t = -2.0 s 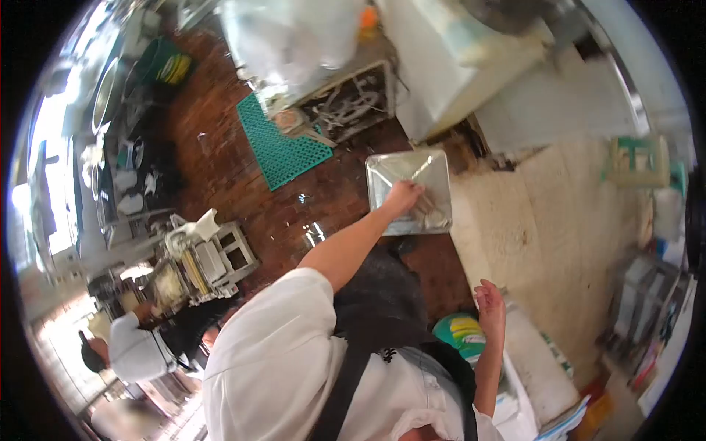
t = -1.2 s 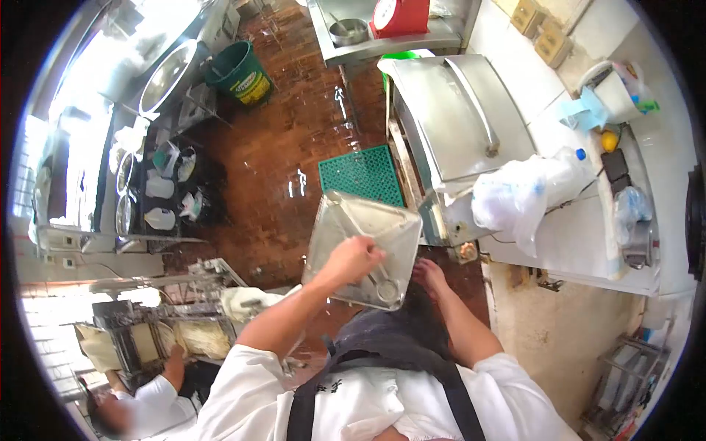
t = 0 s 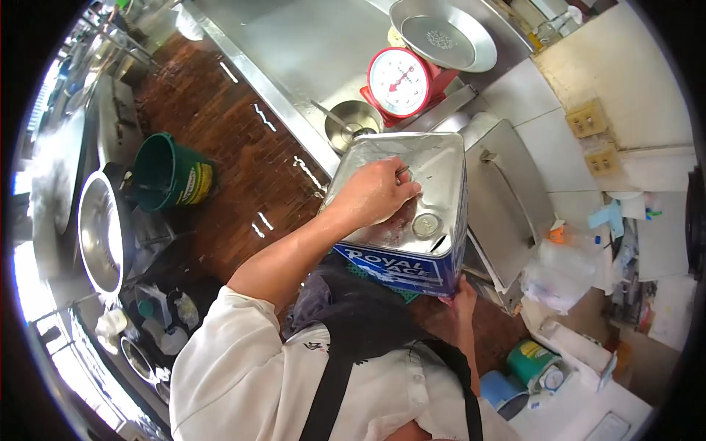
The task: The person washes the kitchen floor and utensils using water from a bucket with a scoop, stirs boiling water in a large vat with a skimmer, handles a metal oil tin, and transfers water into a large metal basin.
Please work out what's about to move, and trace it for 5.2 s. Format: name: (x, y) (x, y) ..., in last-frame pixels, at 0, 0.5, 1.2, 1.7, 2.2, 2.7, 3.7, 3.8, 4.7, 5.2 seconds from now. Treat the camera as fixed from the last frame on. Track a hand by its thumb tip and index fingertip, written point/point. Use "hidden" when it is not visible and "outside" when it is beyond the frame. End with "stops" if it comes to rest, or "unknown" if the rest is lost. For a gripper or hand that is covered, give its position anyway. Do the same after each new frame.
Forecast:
blue and silver Royal Ace oil tin: (399, 215) (385, 200) (389, 189) (390, 191) (393, 191) (393, 187) (392, 181) (390, 180) (392, 179) (398, 185)
left hand: (417, 189)/(399, 186) (401, 144)/(385, 152) (379, 120)/(370, 144) (373, 118)/(367, 144) (366, 119)/(361, 143) (361, 115)/(357, 139) (355, 108)/(351, 133) (355, 109)/(351, 133) (354, 106)/(353, 133) (359, 113)/(360, 139)
right hand: (462, 276)/(451, 277) (473, 282)/(459, 289) (501, 280)/(487, 288) (507, 285)/(492, 296) (516, 286)/(501, 296) (521, 280)/(505, 295) (527, 278)/(511, 292) (528, 273)/(509, 290) stops

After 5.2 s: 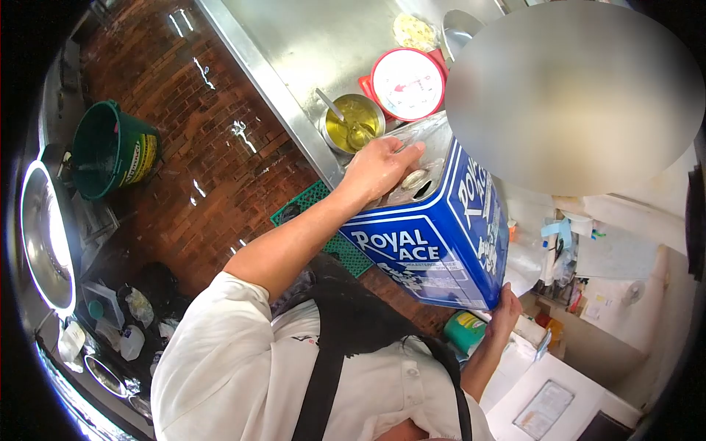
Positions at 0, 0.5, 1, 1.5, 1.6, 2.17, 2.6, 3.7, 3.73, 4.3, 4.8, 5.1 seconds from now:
blue and silver Royal Ace oil tin: (430, 215) (417, 222) (501, 280) (529, 363) (518, 360) (489, 326) (497, 282) (498, 260) (498, 260) (498, 260) hidden hidden
left hand: (421, 147)/(407, 167) (471, 183)/(437, 192) (549, 286)/(540, 277) (555, 378)/(548, 373) (543, 378)/(537, 373) (485, 330)/(480, 325) (494, 285)/(490, 282) (484, 292)/(483, 281) (484, 294)/(482, 282) (448, 327)/(439, 322) (375, 348)/(360, 344) (334, 361)/(318, 356)
right hand: (508, 285)/(495, 299) (446, 273)/(435, 278) (456, 300)/(443, 300) (485, 369)/(478, 362) (475, 370)/(469, 363) (456, 381)/(451, 379) (482, 358)/(476, 357) (520, 313)/(518, 308) (522, 311)/(521, 307) (511, 319)/(508, 314) (464, 331)/(459, 323) (447, 300)/(441, 292)

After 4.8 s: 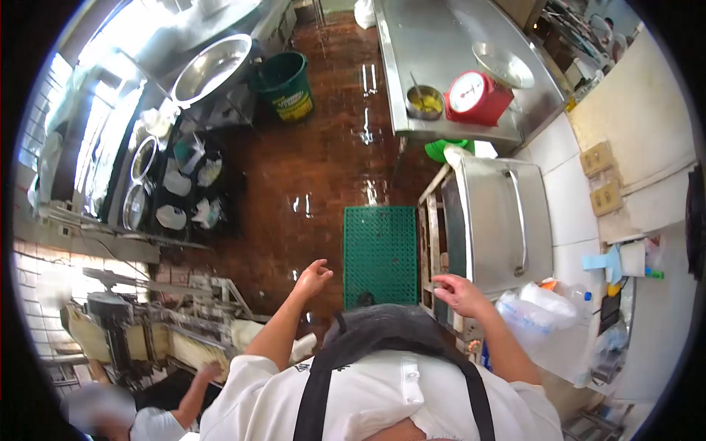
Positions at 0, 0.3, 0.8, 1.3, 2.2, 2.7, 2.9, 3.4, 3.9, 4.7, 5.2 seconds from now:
left hand: (332, 274)/(324, 262) (291, 229)/(286, 224) (279, 150)/(271, 150) (254, 156)/(252, 161) (270, 126)/(272, 132) (228, 82)/(224, 87) (212, 80)/(208, 85) (209, 84)/(205, 88) unknown
right hand: (437, 293)/(436, 281) (431, 215)/(430, 208) (331, 71)/(327, 69) (324, 42)/(325, 41) (305, 10)/(304, 11) (271, 25)/(271, 26) (260, 27)/(260, 27) (256, 30)/(257, 30) (257, 30)/(257, 31) (282, 25)/(282, 25) (323, 14)/(324, 15)

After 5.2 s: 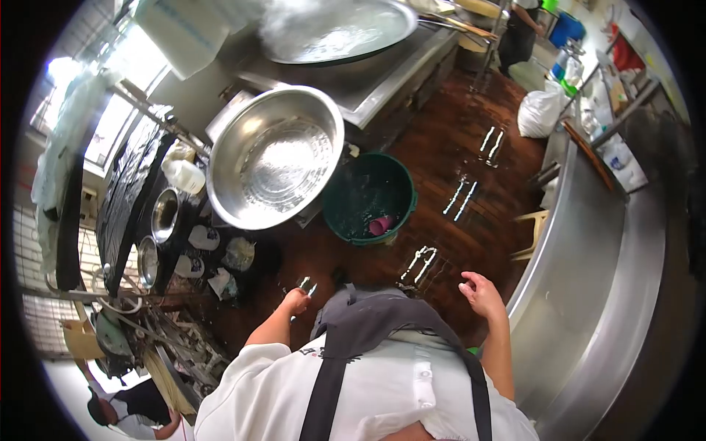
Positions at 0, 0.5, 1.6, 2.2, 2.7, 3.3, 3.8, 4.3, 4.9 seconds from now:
mesh skimmer with wooden handle: hidden hidden (439, 13) (439, 13) (439, 13) (437, 12) outside outside (319, 10)
left hand: (311, 298)/(308, 299) (351, 265)/(347, 263) (394, 154)/(391, 157) (441, 147)/(438, 151) (438, 137)/(435, 139) (420, 26)/(416, 29) (423, 21)/(419, 24) (429, 27)/(425, 29) (448, 48)/(443, 51)
right hand: (462, 286)/(465, 275) (492, 300)/(495, 291) (528, 146)/(527, 143) (515, 52)/(511, 52) (465, 23)/(466, 18) (468, 27)/(467, 21) (470, 9)/(468, 9) outside (351, 5)/(352, 6)

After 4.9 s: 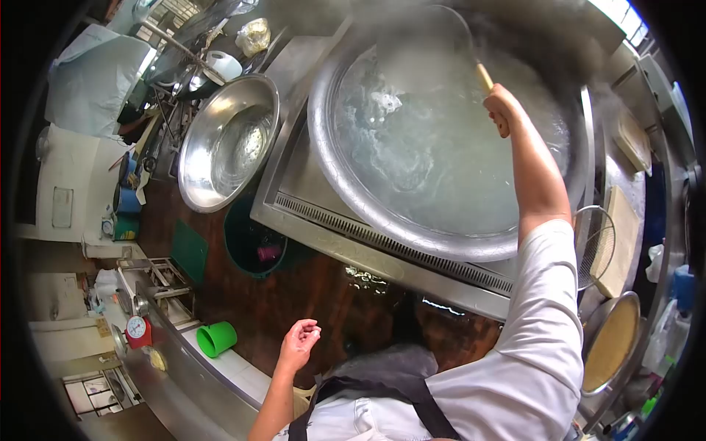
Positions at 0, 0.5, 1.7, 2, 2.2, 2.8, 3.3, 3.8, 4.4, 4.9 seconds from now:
mesh skimmer with wooden handle: (472, 55) (401, 144) (370, 247) (288, 253) (278, 242) (304, 226) (566, 94) (476, 115) (372, 206) (297, 266)
left hand: (318, 333)/(316, 323) (297, 302)/(297, 292) (240, 334)/(244, 327) (236, 329)/(240, 322) (234, 325)/(237, 319) (255, 326)/(259, 319) (273, 307)/(275, 300) (288, 310)/(288, 302) (258, 331)/(259, 323) (245, 346)/(247, 339)
right hand: (490, 106)/(491, 110) (430, 220)/(436, 212) (337, 294)/(340, 296) (286, 326)/(294, 326) (305, 340)/(313, 334) (335, 320)/(340, 311) (560, 154)/(563, 154) (488, 161)/(488, 164) (378, 266)/(381, 271) (323, 345)/(333, 336)

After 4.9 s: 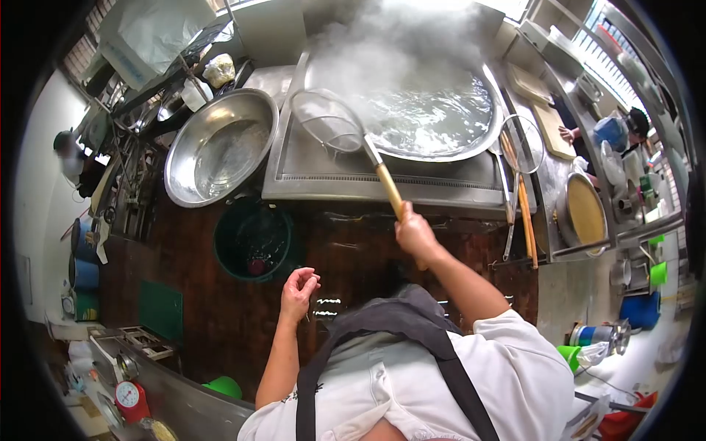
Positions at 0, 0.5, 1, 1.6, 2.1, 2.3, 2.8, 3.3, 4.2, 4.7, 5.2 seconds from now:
mesh skimmer with wooden handle: (368, 147) (420, 91) (474, 140) (380, 145) (371, 128) (471, 117) (518, 170) (516, 172) (516, 172) (516, 172) hidden
metal water scoop with handle: (624, 205) (624, 205) (624, 205) (624, 205) (624, 205) (624, 205) (624, 205) (624, 205) (361, 182) (251, 249) (294, 243)
left hand: (314, 277)/(314, 270) (333, 253)/(332, 247) (336, 253)/(335, 247) (328, 279)/(328, 272) (363, 283)/(362, 276) (397, 276)/(395, 269) (457, 248)/(454, 243) (471, 245)/(467, 240) (423, 203)/(433, 200) (266, 254)/(265, 257) (277, 255)/(274, 254)
right hand: (400, 221)/(405, 208) (451, 159)/(455, 151) (476, 182)/(479, 184) (389, 206)/(394, 205) (429, 207)/(430, 193) (499, 199)/(504, 181) (516, 215)/(524, 210) (623, 217)/(614, 211) (442, 236)/(430, 217) (363, 270)/(366, 263) (353, 276)/(357, 272)

